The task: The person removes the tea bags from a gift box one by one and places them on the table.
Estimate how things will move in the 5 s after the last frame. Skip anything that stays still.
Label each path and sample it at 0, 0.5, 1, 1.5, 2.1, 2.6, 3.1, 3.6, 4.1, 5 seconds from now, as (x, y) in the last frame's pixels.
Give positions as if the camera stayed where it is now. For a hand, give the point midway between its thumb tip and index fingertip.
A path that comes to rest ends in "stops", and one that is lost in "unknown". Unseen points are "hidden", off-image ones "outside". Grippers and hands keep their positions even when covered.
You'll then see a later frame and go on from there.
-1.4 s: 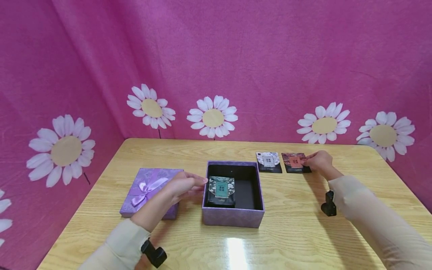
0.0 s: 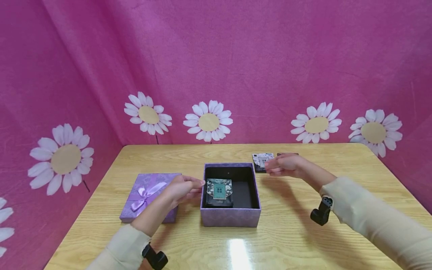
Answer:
teal-label tea bag: (219, 193) (219, 193) (219, 193) (219, 193) (218, 192) (216, 189) (213, 185) (217, 185) (226, 187) (246, 190)
right hand: (264, 165) (251, 160) (238, 161) (228, 176) (229, 178) (222, 175) (216, 179) (224, 177) (231, 177) (252, 181)

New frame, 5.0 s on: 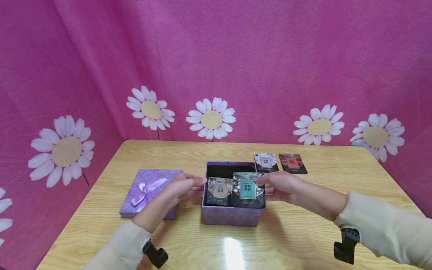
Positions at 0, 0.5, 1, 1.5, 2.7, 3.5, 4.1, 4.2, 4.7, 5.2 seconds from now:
teal-label tea bag: (248, 190) (259, 189) (270, 184) (272, 190) (272, 187) (271, 194) stops
right hand: (254, 181) (265, 182) (274, 179) (278, 182) (278, 178) (270, 163) (251, 157) (249, 156) (233, 162) (232, 175)

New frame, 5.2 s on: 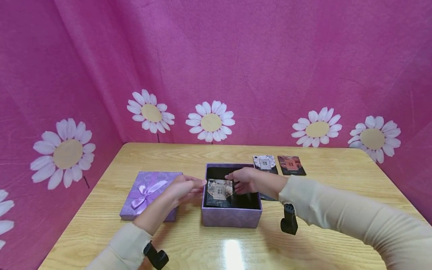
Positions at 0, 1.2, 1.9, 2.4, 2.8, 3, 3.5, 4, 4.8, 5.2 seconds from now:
beige-label tea bag: (219, 193) (215, 186) (216, 182) (227, 181) (232, 180) (238, 177) (256, 175) (276, 172) (294, 182) (302, 187)
right hand: (231, 177) (222, 178) (223, 178) (237, 174) (248, 175) (253, 172) (264, 169) (283, 166) unknown

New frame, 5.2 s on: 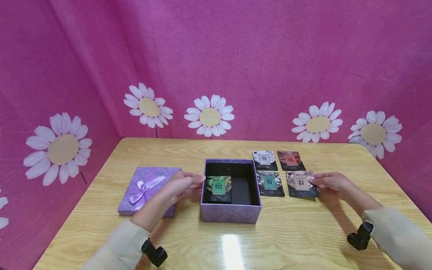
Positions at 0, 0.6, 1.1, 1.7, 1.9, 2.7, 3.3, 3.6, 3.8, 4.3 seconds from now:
right hand: (306, 178) (305, 179) (308, 178) (303, 162) (293, 158) (250, 153) (230, 165) (226, 172) stops

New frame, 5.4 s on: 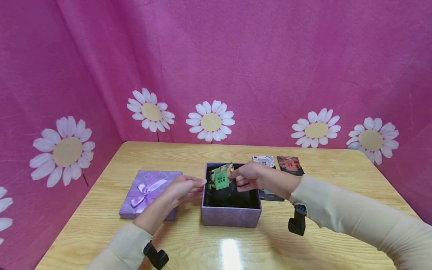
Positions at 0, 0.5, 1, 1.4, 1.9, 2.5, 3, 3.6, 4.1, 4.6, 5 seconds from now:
green-label tea bag: (223, 181) (234, 181) (251, 184) (263, 186) (276, 196) (280, 216) (277, 218) (275, 218) stops
right hand: (232, 175) (241, 176) (258, 179) (270, 182) (282, 192) (287, 213) (286, 213) (287, 213) (274, 192) (255, 174) (241, 169)

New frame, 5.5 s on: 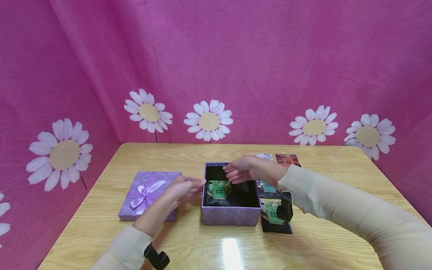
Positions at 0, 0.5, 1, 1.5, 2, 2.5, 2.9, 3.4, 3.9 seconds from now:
green-label tea bag: (219, 193) (219, 192) (217, 189) (213, 186) (215, 181) (222, 182) (232, 182) (248, 181) (259, 186)
right hand: (226, 170) (228, 178) (227, 176) (215, 182) (220, 178) (224, 180) (235, 178) (252, 177) (260, 180)

